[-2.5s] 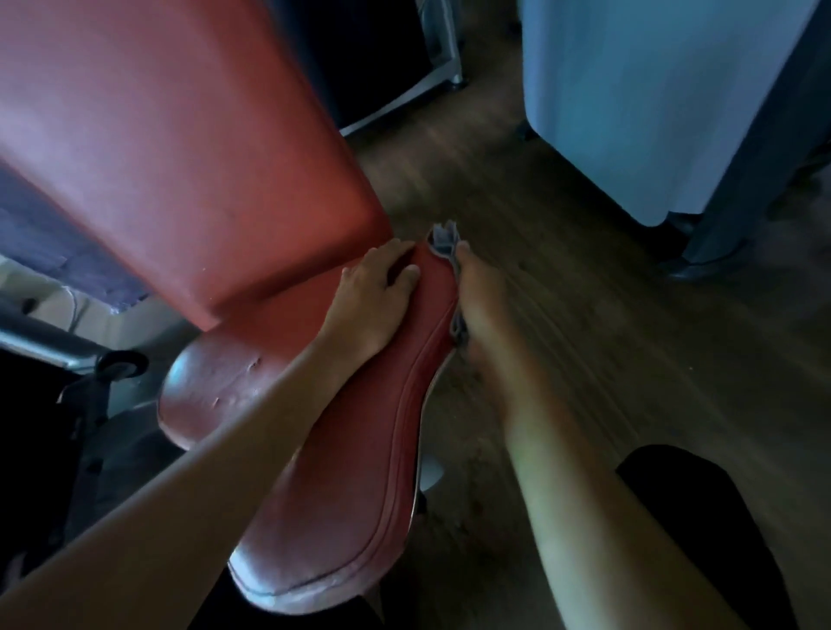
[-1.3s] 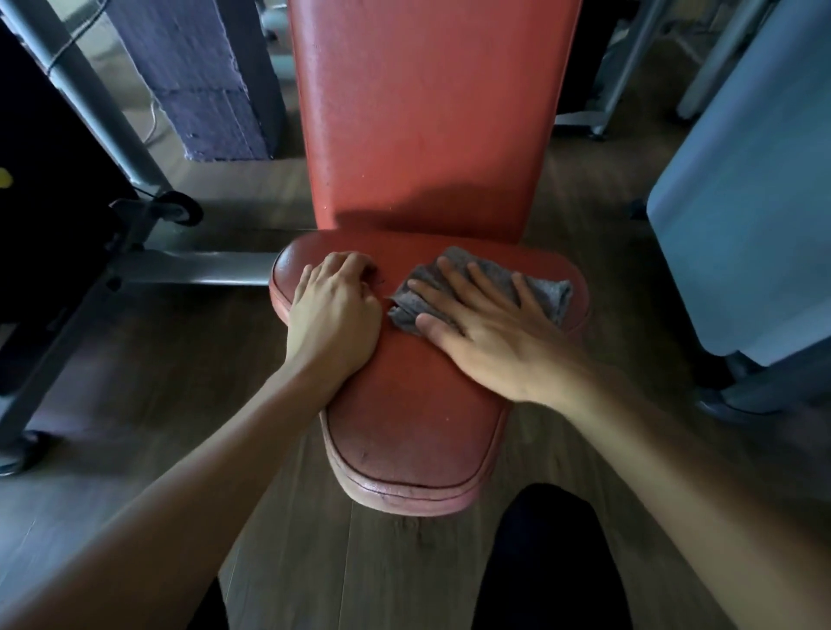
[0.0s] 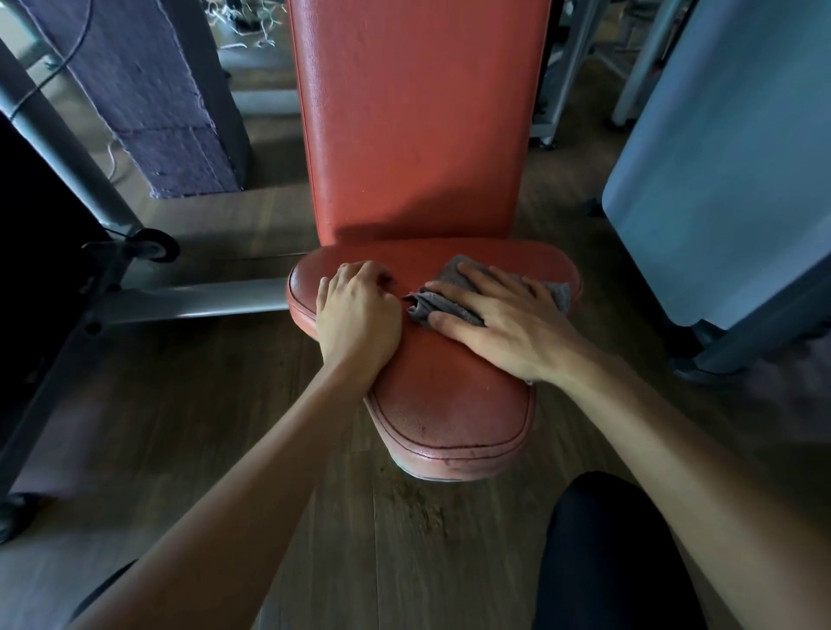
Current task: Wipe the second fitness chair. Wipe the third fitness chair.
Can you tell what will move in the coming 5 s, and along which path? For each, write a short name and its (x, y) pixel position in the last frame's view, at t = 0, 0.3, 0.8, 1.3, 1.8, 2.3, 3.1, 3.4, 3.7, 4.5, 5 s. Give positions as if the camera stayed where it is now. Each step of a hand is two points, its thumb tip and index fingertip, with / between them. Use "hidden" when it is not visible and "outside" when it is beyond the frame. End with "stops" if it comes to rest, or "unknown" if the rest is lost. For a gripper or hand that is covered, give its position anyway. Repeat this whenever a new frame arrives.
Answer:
grey cleaning cloth: (483, 292) (478, 301) (477, 309) hidden hidden hidden hidden hidden hidden outside outside
left hand: (382, 296)/(394, 274) (383, 291)/(396, 274) (377, 292)/(396, 277) outside/(208, 483) unknown
right hand: (431, 310)/(426, 277) (438, 315)/(427, 280) (454, 301)/(433, 279) unknown

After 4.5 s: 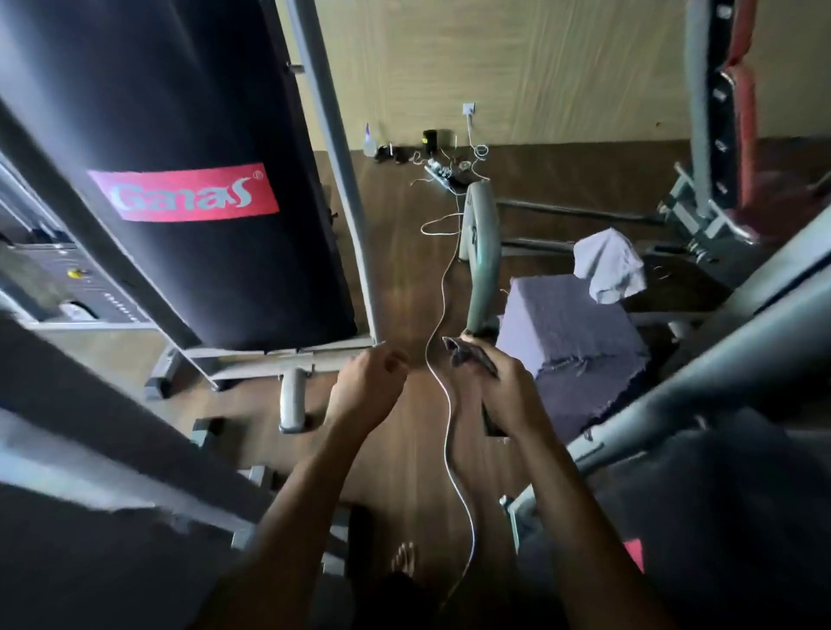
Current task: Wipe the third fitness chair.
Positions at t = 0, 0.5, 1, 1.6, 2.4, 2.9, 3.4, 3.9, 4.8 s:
grey cleaning cloth: (476, 364) (464, 192) (430, 117) (363, 82) (272, 69) (260, 103) (271, 171) (280, 197) (285, 191)
left hand: (401, 364)/(410, 358) (422, 183)/(431, 181) (396, 110)/(400, 107) (336, 90)/(337, 91) (270, 84)/(269, 84) (286, 111)/(282, 113) (302, 173)/(301, 178) (305, 196)/(307, 201) (306, 195)/(308, 201)
right hand: (465, 362)/(460, 341) (456, 192)/(450, 180) (424, 117)/(417, 111) (358, 82)/(352, 80) (270, 69)/(264, 71) (262, 102)/(259, 107) (271, 172)/(272, 176) (286, 193)/(279, 202) (293, 191)/(288, 195)

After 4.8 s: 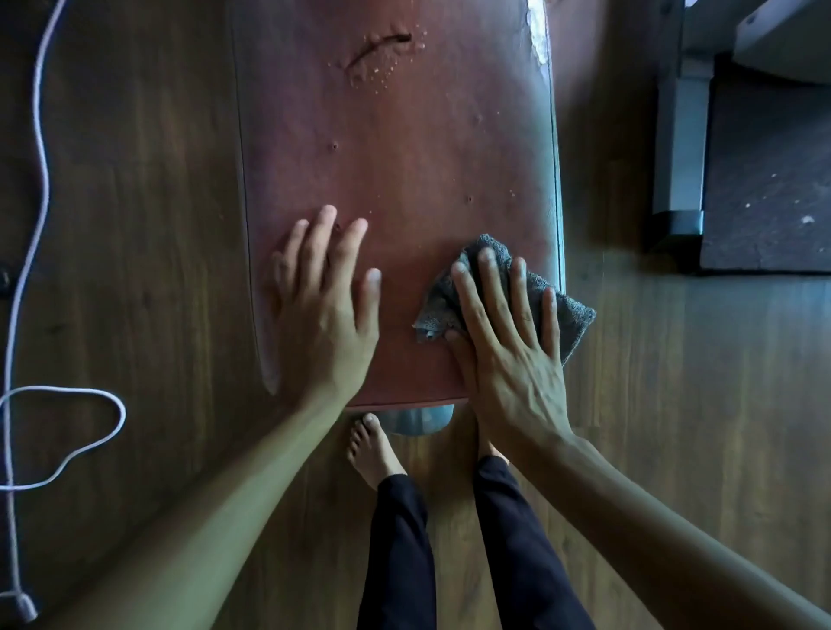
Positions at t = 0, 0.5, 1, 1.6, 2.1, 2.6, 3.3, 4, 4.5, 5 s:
grey cleaning cloth: (501, 305) (487, 217) (484, 268) (484, 209) (450, 311) (381, 329) (334, 275) (342, 242) (319, 168) (302, 86)
left hand: (368, 266)/(349, 218) (340, 252)/(315, 204) (340, 252)/(317, 205) (342, 251)/(318, 204) (424, 290)/(424, 251) (421, 321)/(365, 270) (377, 270)/(313, 227) (395, 249)/(354, 175) (373, 171)/(320, 94) (356, 77)/(285, 6)
right hand: (463, 331)/(475, 269) (431, 222)/(460, 160) (443, 290)/(440, 232) (440, 216)/(454, 155) (492, 231)/(481, 187) (462, 219)/(475, 156) (460, 220)/(474, 159) (459, 218)/(472, 161) (467, 70)/(489, 9) (465, 69)/(492, 10)

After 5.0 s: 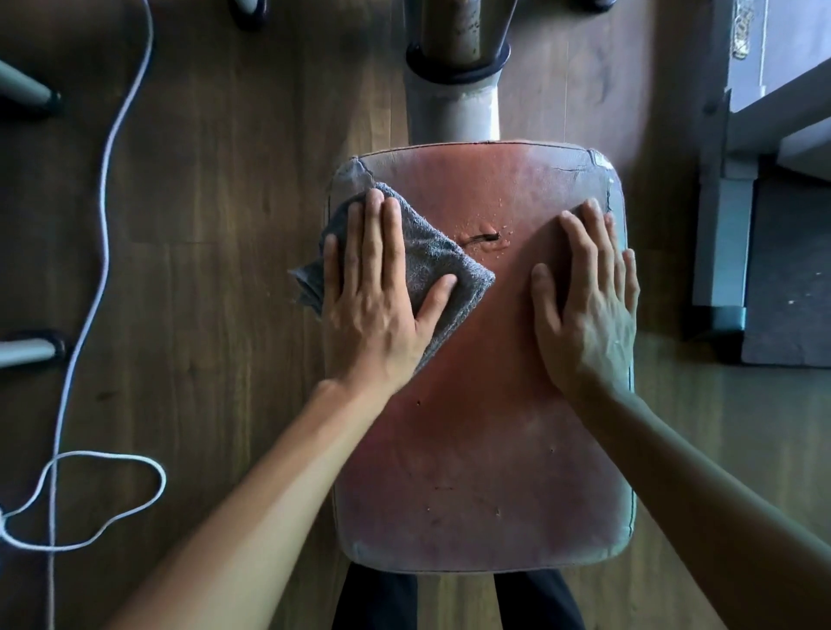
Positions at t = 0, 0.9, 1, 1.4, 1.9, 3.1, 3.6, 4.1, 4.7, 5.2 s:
grey cleaning cloth: (392, 275) (423, 255) (450, 248) (569, 259) (538, 281) (512, 267) (550, 280) (567, 275) (558, 241) (600, 405)
left hand: (444, 270)/(382, 206) (361, 330)/(329, 285) (377, 320)/(350, 269) (391, 317)/(366, 265) (404, 317)/(369, 266) (402, 318)/(371, 267) (406, 317)/(373, 267) (456, 387)/(439, 338) (502, 400)/(469, 346) (486, 407)/(485, 369)
right hand: (548, 265)/(575, 213) (372, 277)/(377, 212) (397, 266)/(407, 199) (525, 250)/(559, 193) (488, 283)/(508, 227) (463, 271)/(485, 210) (504, 285)/(515, 227) (516, 288)/(521, 231) (490, 256)/(522, 177) (566, 424)/(578, 362)

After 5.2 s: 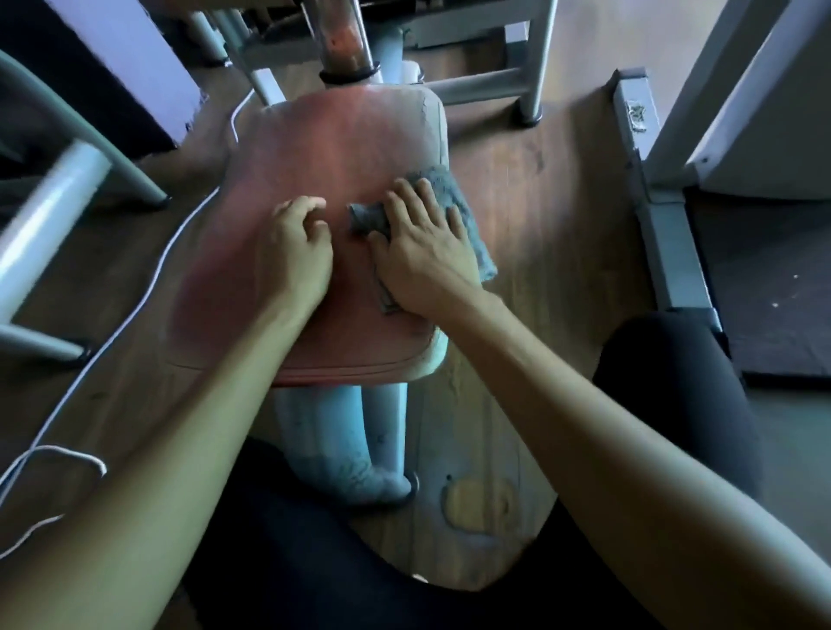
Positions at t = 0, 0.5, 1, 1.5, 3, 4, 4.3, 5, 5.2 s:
grey cleaning cloth: (425, 238) (422, 335) (430, 339) (440, 288) (432, 227) (432, 148) (432, 164) (374, 241) (357, 235)
left hand: (314, 228)/(322, 205) (354, 244)/(349, 214) (370, 237)/(369, 204) (371, 236)/(370, 203) (403, 167)/(396, 142) (399, 148)/(396, 114) (365, 166)/(360, 136) (282, 183)/(289, 170) (384, 206)/(351, 180)
right hand: (374, 228)/(390, 185) (414, 339)/(467, 289) (437, 332)/(453, 294) (450, 263)/(435, 241) (436, 218)/(452, 184) (443, 143)/(440, 111) (433, 147)/(435, 122) (318, 216)/(304, 212) (359, 141)/(347, 158)

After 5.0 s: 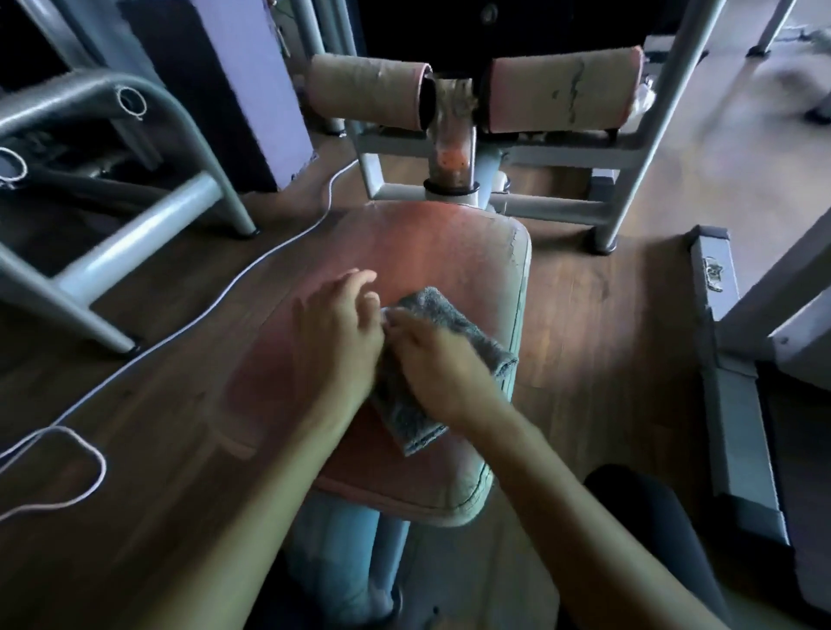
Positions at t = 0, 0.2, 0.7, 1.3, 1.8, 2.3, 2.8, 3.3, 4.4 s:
grey cleaning cloth: (435, 366) (420, 352) (302, 429) (370, 472) (340, 465) (390, 480) (398, 482) (412, 499) (401, 488)
left hand: (367, 296)/(374, 279) (454, 338)/(426, 297) (307, 403)/(268, 371) (364, 464)/(297, 481) (329, 466)/(272, 485) (388, 471)/(313, 491) (398, 478)/(328, 493) (422, 490)/(343, 502) (408, 483)/(330, 485)
right hand: (391, 333)/(377, 321) (445, 274)/(429, 283) (347, 337)/(341, 325) (357, 347)/(352, 320) (358, 344)/(350, 316) stops

